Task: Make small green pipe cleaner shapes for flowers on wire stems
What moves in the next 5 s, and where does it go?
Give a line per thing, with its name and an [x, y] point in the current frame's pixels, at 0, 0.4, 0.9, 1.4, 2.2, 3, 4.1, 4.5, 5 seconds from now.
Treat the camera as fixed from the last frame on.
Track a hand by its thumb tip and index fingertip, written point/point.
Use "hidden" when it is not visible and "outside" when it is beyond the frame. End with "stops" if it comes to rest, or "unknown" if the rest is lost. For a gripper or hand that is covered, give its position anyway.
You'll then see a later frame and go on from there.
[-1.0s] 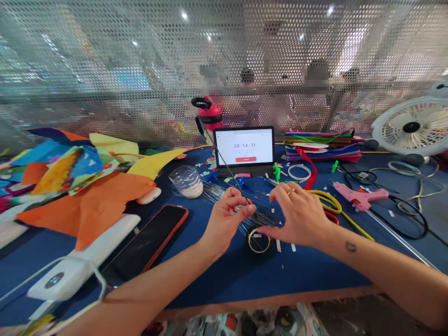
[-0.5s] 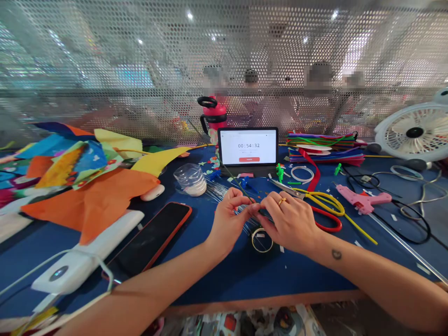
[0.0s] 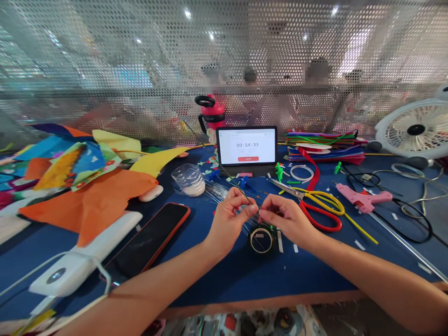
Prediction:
green tape-wrapped wire stem: [224, 170] [239, 173] [239, 170] [229, 172] [228, 183] [229, 178] [243, 172] [241, 175] [251, 175]
left hand: [258, 205]/[257, 209] [261, 211]/[261, 217] [264, 210]/[260, 214] [263, 211]/[264, 216] [262, 212]/[262, 219] [262, 211]/[262, 218] [263, 211]/[260, 222] [265, 216]/[266, 224] [263, 209]/[262, 219]
right hand: [259, 213]/[264, 218] [261, 218]/[266, 224] [262, 219]/[273, 221] [264, 220]/[273, 225] [265, 220]/[271, 225] [264, 220]/[270, 228] [262, 225]/[265, 229] [265, 229]/[272, 232] [262, 226]/[266, 228]

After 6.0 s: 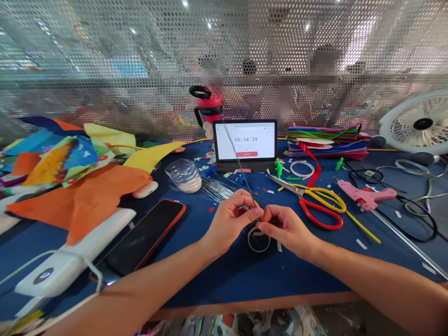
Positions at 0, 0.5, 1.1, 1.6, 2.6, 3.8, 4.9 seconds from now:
green tape-wrapped wire stem: [241, 166] [235, 165] [236, 175] [226, 169] [220, 233] [223, 225] [223, 225]
roll of green floral tape: [259, 239] [259, 239] [259, 240] [260, 241] [257, 204] [312, 176] [306, 171]
left hand: [263, 210]/[258, 215] [263, 210]/[257, 218] [247, 189]/[250, 193] [233, 174]/[233, 180] [236, 201]/[228, 197] unknown
right hand: [255, 230]/[267, 229] [258, 229]/[270, 230] [254, 230]/[267, 232] [258, 227]/[262, 221] [271, 216]/[268, 210] [313, 177]/[322, 186] [308, 186]/[308, 187]

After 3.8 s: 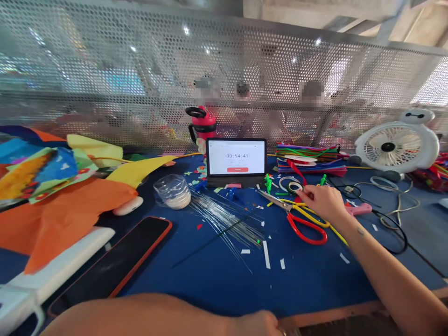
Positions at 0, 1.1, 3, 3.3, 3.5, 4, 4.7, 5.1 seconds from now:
blue pipe cleaner flowers on stems: [217, 190] [217, 190] [212, 167] [218, 154] [223, 141] [254, 129] [237, 170] [252, 153]
right hand: [299, 193]/[308, 201] [295, 201]/[295, 202] [227, 176]/[230, 178] [233, 166]/[235, 170] [233, 156]/[236, 161] [247, 151]/[253, 150] [260, 183]/[255, 180] [258, 165]/[258, 165]

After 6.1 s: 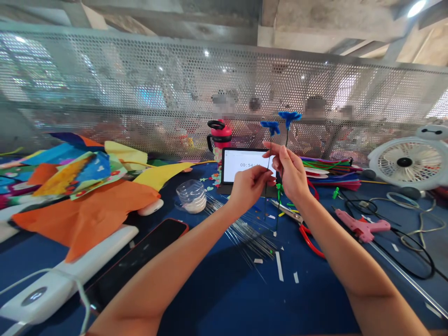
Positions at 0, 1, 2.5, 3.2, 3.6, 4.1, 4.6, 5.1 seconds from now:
blue pipe cleaner flowers on stems: [281, 121] [252, 115] [274, 128] [295, 138] [285, 132] [286, 136] [283, 144] [286, 163]
green pipe cleaner flower on stem: [279, 188] [279, 188] [290, 131] [268, 130] [260, 130] [257, 130] [254, 126] [261, 152]
left hand: [273, 173]/[273, 175] [265, 162]/[266, 170] [269, 168]/[272, 173] [268, 170]/[272, 180] [265, 168]/[272, 178] [260, 167]/[269, 175] [259, 166]/[268, 176] [259, 179]/[269, 189]
right hand: [282, 146]/[265, 144] [284, 151]/[272, 155] [282, 170]/[268, 163] [278, 171]/[269, 164] [275, 157]/[267, 158] [269, 164]/[264, 168] [273, 169]/[266, 176] [274, 175]/[267, 184]

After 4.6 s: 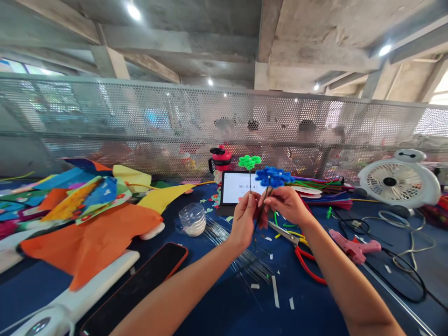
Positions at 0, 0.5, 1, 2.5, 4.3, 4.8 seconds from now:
blue pipe cleaner flowers on stems: [274, 176] [277, 191] [241, 156] [267, 169] hidden hidden
green pipe cleaner flower on stem: [249, 162] [256, 182] [221, 151] [247, 171] hidden hidden
green pipe cleaner flower on stem: [276, 208] [276, 208] [276, 208] [284, 163] hidden hidden
left hand: [254, 195]/[262, 203] [254, 206]/[263, 214] [240, 187]/[246, 203] [259, 201]/[264, 209] unknown
right hand: [265, 199]/[260, 204] [267, 203]/[261, 211] [272, 200]/[272, 199] [268, 192]/[275, 194] unknown

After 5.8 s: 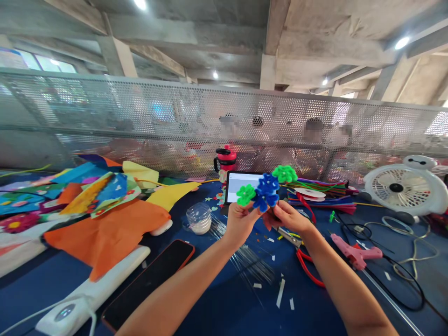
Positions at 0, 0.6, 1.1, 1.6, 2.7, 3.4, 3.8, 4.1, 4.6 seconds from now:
blue pipe cleaner flowers on stems: [266, 191] [264, 211] [250, 208] [268, 192] [252, 203] [310, 158] [307, 161] [309, 162] [320, 163]
green pipe cleaner flower on stem: [246, 195] [248, 190] [242, 188] [262, 170] [252, 189] [305, 159] [302, 162] [304, 163] [316, 164]
green pipe cleaner flower on stem: [284, 175] [278, 170] [273, 182] [293, 170] [282, 197] [322, 167] [318, 170] [319, 169] [329, 172]
right hand: [274, 208]/[266, 223] [271, 205]/[266, 222] [261, 214]/[259, 226] [270, 200]/[267, 214] [259, 217]/[265, 227] [305, 173]/[301, 188] [302, 176]/[297, 190] [303, 175]/[298, 189] [312, 174]/[308, 185]

